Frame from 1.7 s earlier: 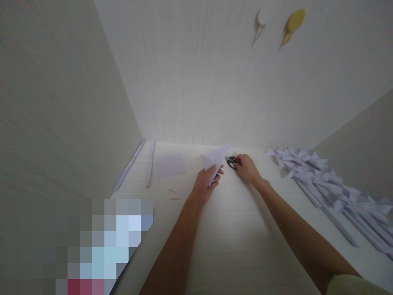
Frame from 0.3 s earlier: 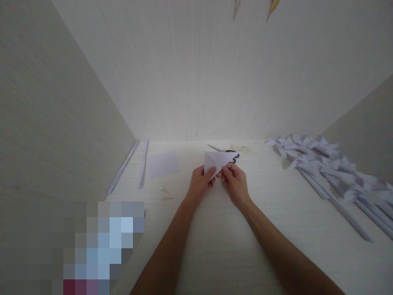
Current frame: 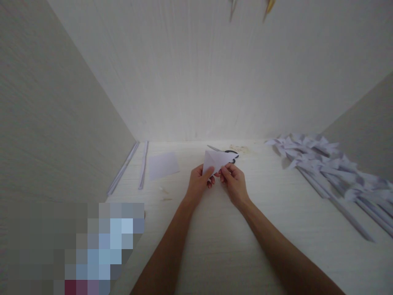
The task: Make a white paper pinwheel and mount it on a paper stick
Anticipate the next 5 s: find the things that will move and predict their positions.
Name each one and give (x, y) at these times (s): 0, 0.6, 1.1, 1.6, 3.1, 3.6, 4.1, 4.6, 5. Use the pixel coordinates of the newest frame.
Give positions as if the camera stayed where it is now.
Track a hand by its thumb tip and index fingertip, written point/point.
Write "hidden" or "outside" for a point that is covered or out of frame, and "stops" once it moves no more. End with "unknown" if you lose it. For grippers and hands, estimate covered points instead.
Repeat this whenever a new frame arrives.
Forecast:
left hand: (214, 166)/(216, 171) (216, 169)/(217, 172) (217, 169)/(218, 172) (208, 161)/(222, 172) (217, 171)/(217, 175) (209, 167)/(211, 169) (213, 167)/(214, 170) (209, 163)/(212, 165) (203, 159)/(207, 164)
right hand: (221, 167)/(221, 173) (219, 169)/(223, 176) (220, 168)/(223, 173) (226, 164)/(228, 174) (223, 167)/(221, 164) (214, 173)/(211, 164) (223, 167)/(220, 165) (222, 167)/(221, 166) (228, 162)/(222, 167)

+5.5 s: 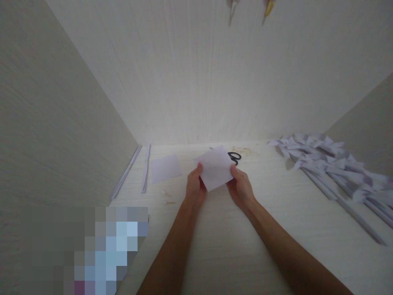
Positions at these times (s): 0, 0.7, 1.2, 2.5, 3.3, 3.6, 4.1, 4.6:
creased white paper square: (216, 168) (226, 161) (221, 159) (221, 170) (211, 166) (213, 172) (222, 182) (223, 183)
left hand: (202, 162)/(208, 162) (220, 172)/(221, 171) (208, 165)/(204, 162) (204, 164)/(200, 160) (209, 164)/(206, 162) (213, 168)/(209, 165) (222, 178)/(218, 175) (224, 178)/(220, 177)
right hand: (232, 164)/(224, 166) (243, 160)/(237, 159) (234, 165)/(235, 166) (239, 164)/(240, 164) (229, 169)/(233, 173) (229, 169)/(229, 167) (231, 166)/(231, 167) (232, 165)/(234, 168)

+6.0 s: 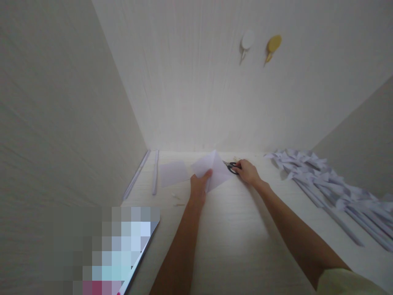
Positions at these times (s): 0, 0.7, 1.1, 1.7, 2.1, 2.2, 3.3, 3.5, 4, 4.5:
creased white paper square: (212, 171) (225, 167) (233, 160) (232, 160) (237, 164) (238, 166) stops
black-handled scissors: (229, 166) (305, 200) (282, 206) (260, 211) (260, 211) (260, 210) (269, 212) (270, 210) (269, 207) (268, 208)
left hand: (212, 170)/(208, 169) (221, 162)/(219, 168) (230, 154)/(222, 164) (227, 155)/(223, 160) (229, 160)/(227, 164) (229, 161)/(228, 164) (236, 163)/(227, 172) (235, 160)/(227, 168) (238, 163)/(229, 171) (236, 163)/(229, 171)
right hand: (234, 168)/(236, 168) (279, 199)/(265, 207) unknown

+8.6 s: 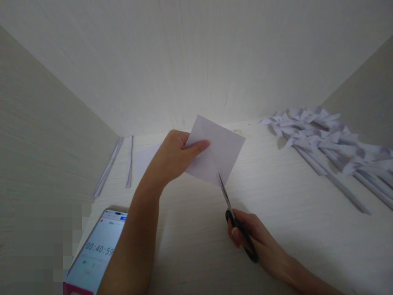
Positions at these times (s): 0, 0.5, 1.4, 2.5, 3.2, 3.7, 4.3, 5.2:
creased white paper square: (214, 149) (214, 149) (214, 150) (224, 158) (223, 159) (225, 160) stops
left hand: (206, 145)/(199, 155) (208, 144)/(199, 156) (207, 144)/(200, 155) (220, 151)/(212, 163) (219, 151)/(211, 162) (221, 152)/(211, 164) stops
right hand: (231, 228)/(236, 240) (229, 226)/(236, 240) (226, 224)/(237, 239) (233, 223)/(234, 236) (230, 222)/(235, 236) stops

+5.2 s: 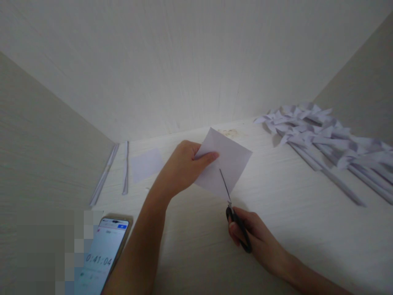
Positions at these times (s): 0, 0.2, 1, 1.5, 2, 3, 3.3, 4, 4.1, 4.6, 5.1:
creased white paper square: (221, 161) (222, 162) (238, 155) (261, 150) (215, 128) (205, 150) (205, 152) (210, 157) stops
black-handled scissors: (231, 205) (231, 205) (239, 200) (249, 196) (238, 199) (237, 212) (237, 214) (235, 217) stops
left hand: (218, 155)/(208, 168) (218, 155)/(208, 169) (225, 163)/(221, 166) (255, 163)/(260, 168) (212, 134)/(218, 139) (197, 156)/(196, 172) (198, 158)/(197, 174) (203, 163)/(202, 179) stops
right hand: (228, 221)/(236, 236) (228, 221)/(236, 237) (236, 214)/(236, 229) (244, 208)/(235, 220) (233, 213)/(231, 224) (238, 232)/(240, 245) (238, 233)/(242, 246) unknown

